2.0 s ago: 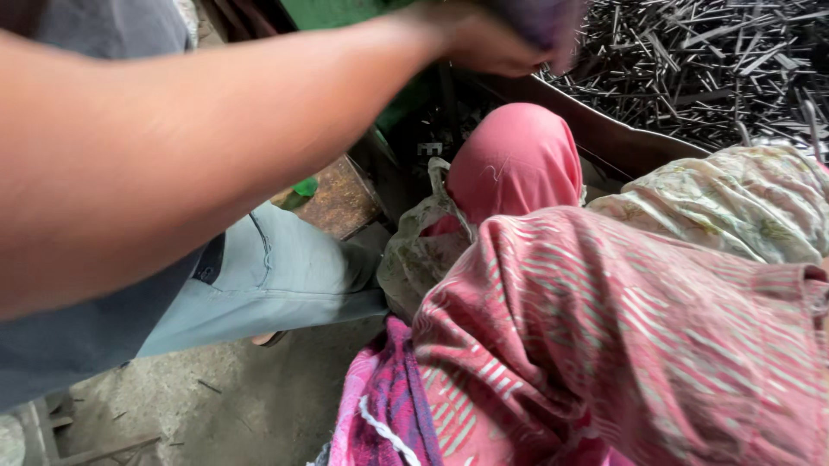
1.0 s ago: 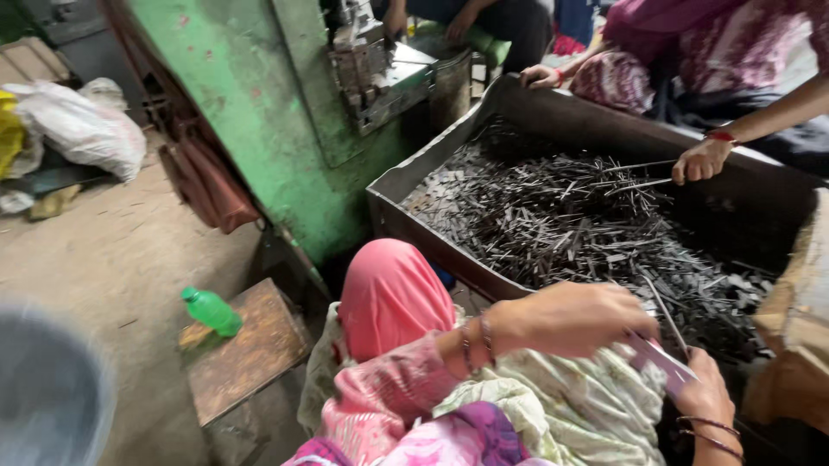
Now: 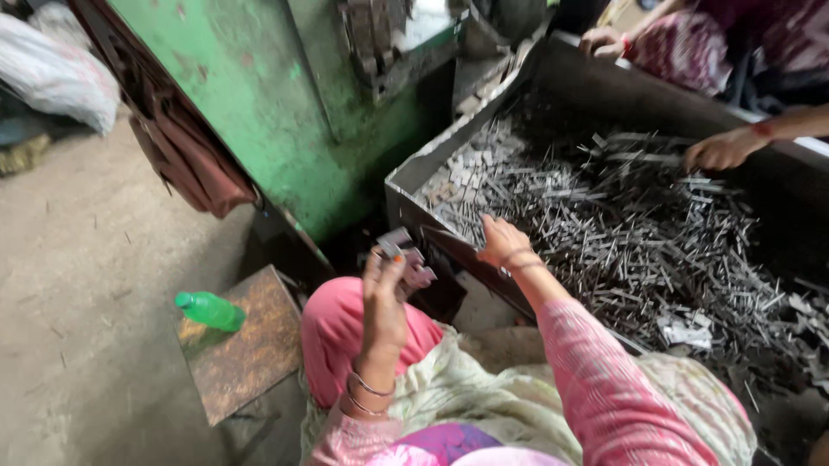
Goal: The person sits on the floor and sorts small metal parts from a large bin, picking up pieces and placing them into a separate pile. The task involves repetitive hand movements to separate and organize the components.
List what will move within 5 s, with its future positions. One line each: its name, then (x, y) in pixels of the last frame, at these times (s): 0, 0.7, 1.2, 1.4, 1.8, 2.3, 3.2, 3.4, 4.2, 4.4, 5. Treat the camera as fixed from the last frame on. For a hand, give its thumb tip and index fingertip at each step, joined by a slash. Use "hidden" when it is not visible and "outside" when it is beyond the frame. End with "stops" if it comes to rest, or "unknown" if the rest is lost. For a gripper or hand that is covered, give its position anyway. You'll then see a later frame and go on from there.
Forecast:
pale floral cloth: (505, 395) (496, 419) (389, 439) (413, 420) (497, 411) (516, 429) stops
notched metal hinge plate: (404, 259) (212, 349) outside outside (318, 344) (508, 326) (524, 317) (517, 305) (500, 265) (511, 273) (536, 305)
notched metal hinge plate: hidden hidden hidden hidden hidden hidden (700, 377) (681, 376) (638, 345) (618, 320) (592, 310)
left hand: (399, 258)/(401, 243) (203, 356)/(193, 339) outside outside (313, 359)/(318, 336) (508, 322)/(508, 306) (521, 312)/(523, 299) (514, 302)/(516, 288) (497, 265)/(499, 254) (509, 274)/(511, 264) (536, 305)/(539, 294)
right hand: (479, 256)/(485, 221) (431, 364)/(426, 346) (281, 276)/(278, 261) (333, 279)/(317, 275) (499, 358)/(482, 331) (490, 431)/(489, 402) (698, 396)/(704, 381) (685, 395)/(697, 381) (641, 353)/(636, 343) (621, 327)/(620, 321) (591, 318)/(592, 312)

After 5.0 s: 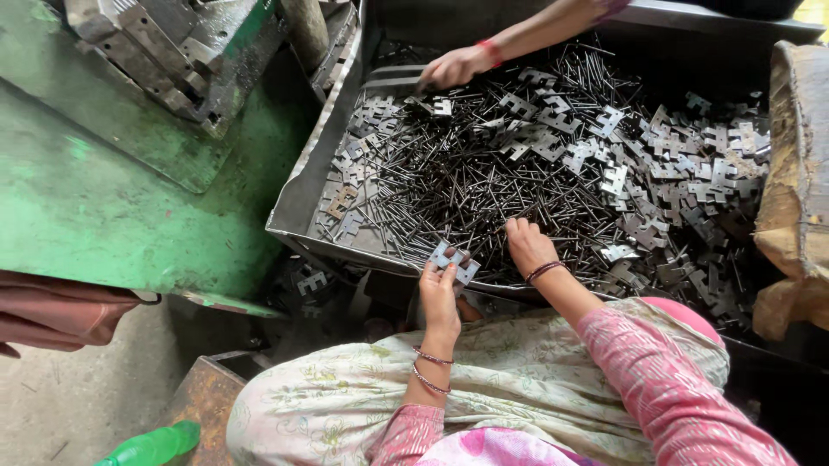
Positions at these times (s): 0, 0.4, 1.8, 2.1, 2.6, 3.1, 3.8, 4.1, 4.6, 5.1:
notched metal hinge plate: (453, 263) (456, 262) (484, 271) (475, 268) (486, 280) (494, 284) (504, 290) (510, 275) (741, 195) hidden
notched metal hinge plate: (514, 227) (524, 226) (506, 253) (484, 283) (505, 285) (508, 293) (513, 297) (514, 283) hidden hidden
left hand: (452, 263)/(452, 249) (454, 264)/(454, 249) (477, 273)/(483, 256) (474, 273)/(480, 264) (482, 275)/(488, 269) (488, 281)/(495, 276) (494, 286)/(500, 282) (502, 277)/(512, 273) (537, 258)/(552, 251) (434, 247)/(439, 234)
right hand: (517, 235)/(516, 229) (522, 234)/(529, 219) (504, 263)/(512, 251) (488, 288)/(484, 256) (515, 288)/(508, 264) (520, 300)/(512, 273) (532, 312)/(533, 277) (537, 310)/(535, 273) (759, 232)/(749, 219) outside

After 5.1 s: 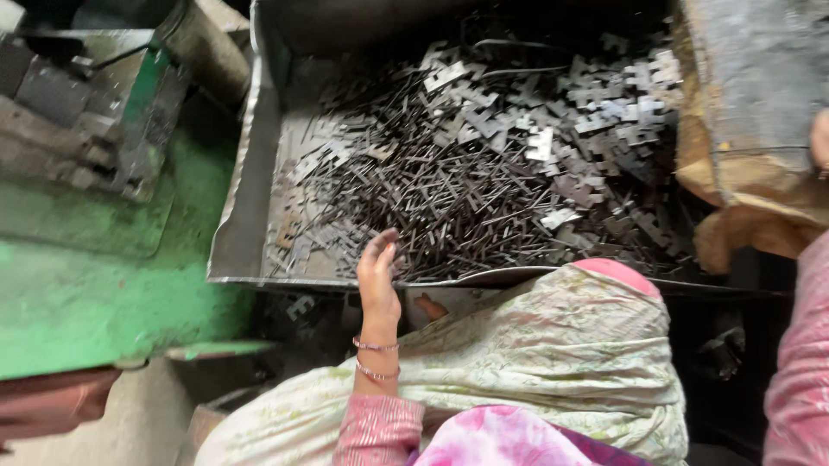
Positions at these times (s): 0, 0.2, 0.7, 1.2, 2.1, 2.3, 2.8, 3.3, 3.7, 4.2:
notched metal hinge plate: hidden hidden hidden (302, 205) (415, 231) (421, 239) (434, 235) (445, 246) stops
notched metal hinge plate: hidden hidden hidden hidden hidden hidden hidden (565, 187) (530, 210) (499, 207)
left hand: (390, 248)/(392, 234) (346, 228)/(344, 214) (297, 225)/(298, 219) (325, 235)/(309, 224) (423, 245)/(423, 237) (434, 255)/(401, 226) (438, 248)/(428, 228) (444, 251)/(434, 234) (442, 252)/(438, 229) (443, 244)/(444, 223)
right hand: (796, 133)/(802, 112) (666, 176)/(659, 155) (583, 212)/(553, 194) (571, 227)/(550, 211) (449, 241)/(430, 224) (455, 258)/(428, 236) (457, 270)/(441, 244) (570, 223)/(562, 211) (538, 215)/(534, 202) (500, 212)/(487, 200)

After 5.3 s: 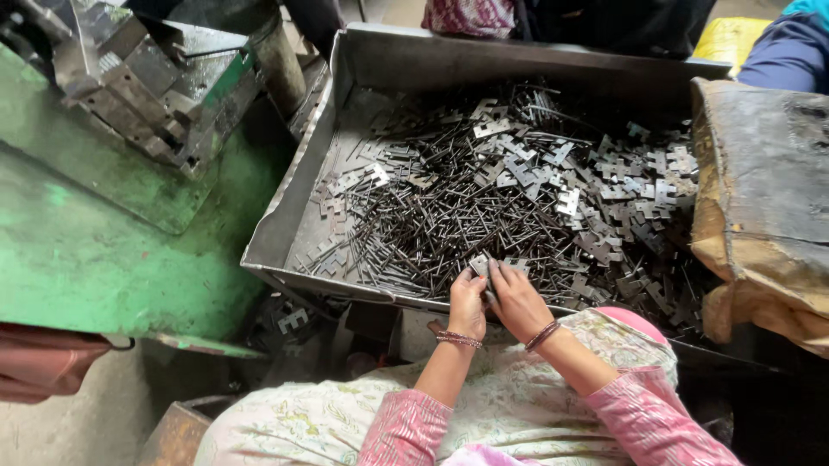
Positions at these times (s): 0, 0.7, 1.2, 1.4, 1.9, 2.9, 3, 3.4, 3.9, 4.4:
pale floral cloth: (486, 401) (486, 401) (486, 401) (486, 401) (486, 401) (486, 401) (486, 401) (486, 401) (486, 401) (541, 424)
notched metal hinge plate: hidden hidden hidden hidden (384, 218) (472, 269) (468, 272) (471, 271) (472, 274) (469, 278)
left hand: (485, 277)/(487, 265) (430, 223)/(431, 212) (328, 246)/(323, 242) (324, 240)/(315, 237) (389, 212)/(380, 207) (465, 273)/(469, 262) (466, 273)/(470, 263) (469, 277)/(471, 261) stops
right hand: (492, 295)/(492, 260) (712, 237)/(715, 228) (639, 226)/(626, 216) (599, 224)/(580, 214) (496, 258)/(493, 256) (497, 282)/(495, 267) (487, 289)/(484, 268) (496, 289)/(500, 260) (640, 285)/(643, 276) (725, 370)/(740, 367)

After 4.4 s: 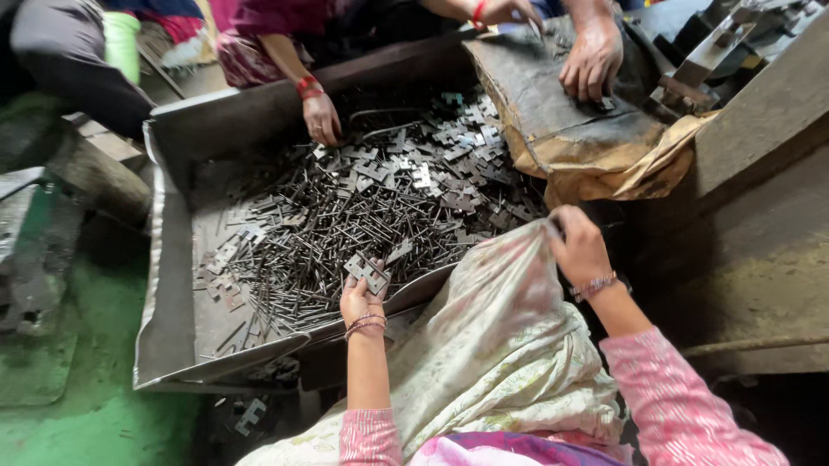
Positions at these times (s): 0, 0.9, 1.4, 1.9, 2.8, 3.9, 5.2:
pale floral cloth: (486, 349) (475, 342) (474, 358) (462, 349) (330, 423) stops
notched metal hinge plate: (367, 273) (352, 269) (346, 266) (338, 265) (357, 279) (369, 265) (374, 252)
notched metal hinge plate: hidden hidden hidden hidden (456, 200) (370, 265) (381, 242)
left hand: (364, 277)/(361, 260) (349, 274)/(343, 256) (341, 269)/(336, 250) (333, 268)/(325, 249) (354, 278)/(349, 264) (373, 262)/(372, 254) (374, 244)/(377, 242)
right hand: (546, 225)/(553, 217) (540, 287)/(533, 283) (497, 220)/(489, 212) (520, 259)/(508, 256) (478, 213)/(472, 203) (375, 258)/(360, 266) (378, 247)/(368, 238)

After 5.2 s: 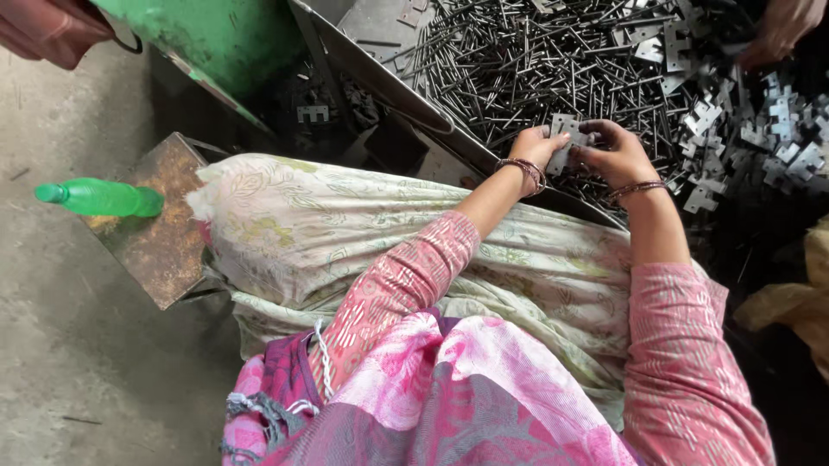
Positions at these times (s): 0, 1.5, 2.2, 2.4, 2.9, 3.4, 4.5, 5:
notched metal hinge plate: (562, 140) (571, 136) (590, 113) (570, 132) (566, 121) (565, 127) hidden hidden
notched metal hinge plate: (579, 142) (584, 146) (604, 116) (585, 137) hidden hidden hidden hidden
left hand: (568, 133)/(571, 134) (573, 143)/(570, 128) (590, 125)/(583, 112) (571, 137)/(562, 127) (571, 126)/(564, 111) (566, 137)/(566, 122) (548, 127)/(555, 118) (436, 48)/(437, 39)
right hand: (578, 146)/(582, 125) (586, 154)/(594, 129) (594, 136)/(605, 105) (593, 147)/(605, 116) (570, 159)/(590, 115) (563, 159)/(593, 122) outside unknown

